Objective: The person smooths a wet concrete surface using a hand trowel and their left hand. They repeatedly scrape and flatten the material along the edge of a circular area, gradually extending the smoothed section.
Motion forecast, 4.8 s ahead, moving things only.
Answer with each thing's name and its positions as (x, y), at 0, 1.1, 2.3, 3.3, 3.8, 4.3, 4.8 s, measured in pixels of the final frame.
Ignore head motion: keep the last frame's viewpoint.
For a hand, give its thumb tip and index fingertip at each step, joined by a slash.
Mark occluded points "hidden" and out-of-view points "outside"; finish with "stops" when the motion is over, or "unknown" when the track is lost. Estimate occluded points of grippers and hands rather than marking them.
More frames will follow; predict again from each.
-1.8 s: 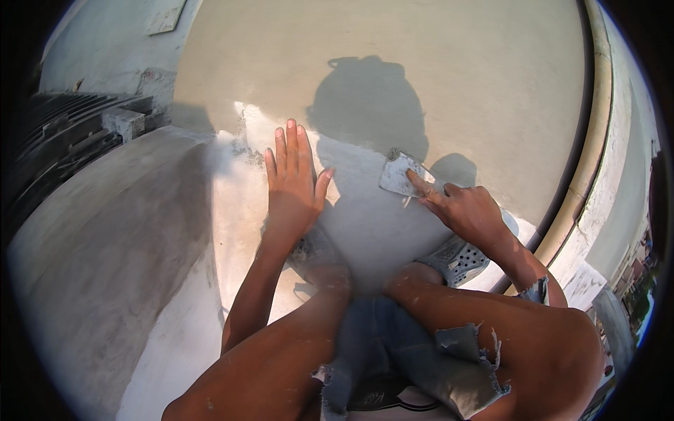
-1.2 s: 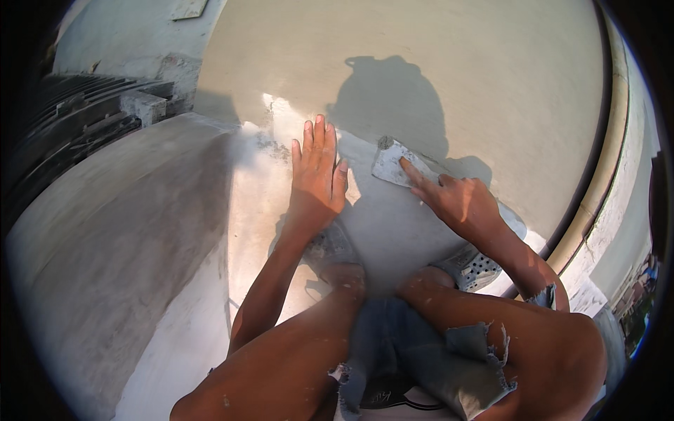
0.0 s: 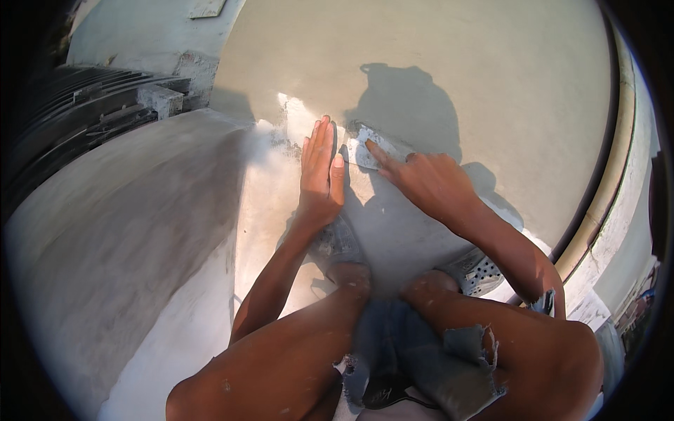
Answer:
metal putty knife trowel: (375, 154) (339, 156) (525, 249) (514, 241) (510, 237) (519, 240) (510, 230)
left hand: (338, 158)/(328, 123) (297, 177)/(263, 143) (404, 249)/(430, 221) (402, 187)/(424, 152) stops
right hand: (389, 178)/(374, 146) (356, 185)/(337, 157) (531, 265)/(535, 256) (521, 243)/(526, 247) (516, 239)/(521, 243) (521, 240)/(529, 246) (517, 233)/(524, 235)

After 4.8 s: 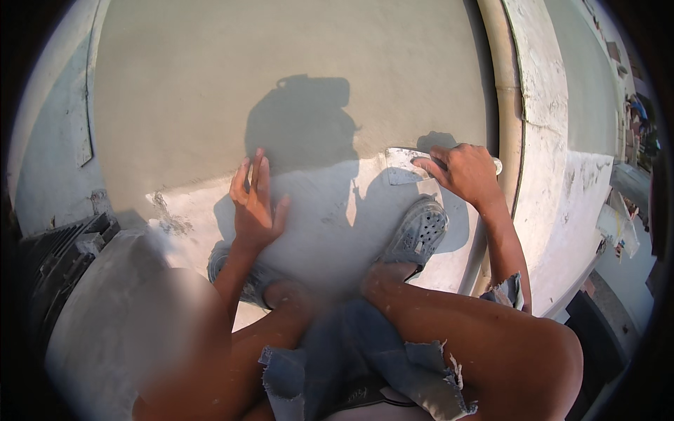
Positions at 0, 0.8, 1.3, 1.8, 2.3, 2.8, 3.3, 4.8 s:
metal putty knife trowel: (415, 165) (401, 165) (415, 167) (394, 170) (409, 169) (389, 172) (408, 164) (381, 170)
right hand: (420, 165)/(439, 159) (409, 164)/(429, 160) (413, 164)/(432, 160) (402, 167)/(424, 165) (408, 167)/(431, 165) (396, 169)/(421, 168) (408, 163)/(434, 163) (385, 169)/(411, 166)

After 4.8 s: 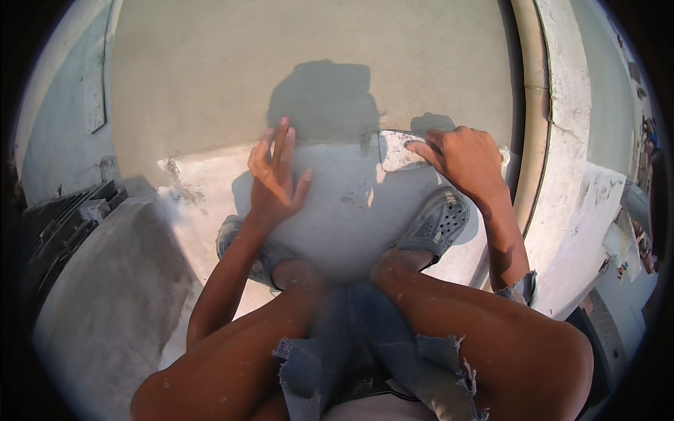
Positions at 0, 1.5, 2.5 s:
metal putty knife trowel: (409, 151) (358, 153) (356, 150)
left hand: (307, 172)/(290, 130) (309, 162)/(293, 122) (294, 159)/(269, 119)
right hand: (414, 148)/(439, 150) (363, 150)/(390, 152) (357, 148)/(383, 153)

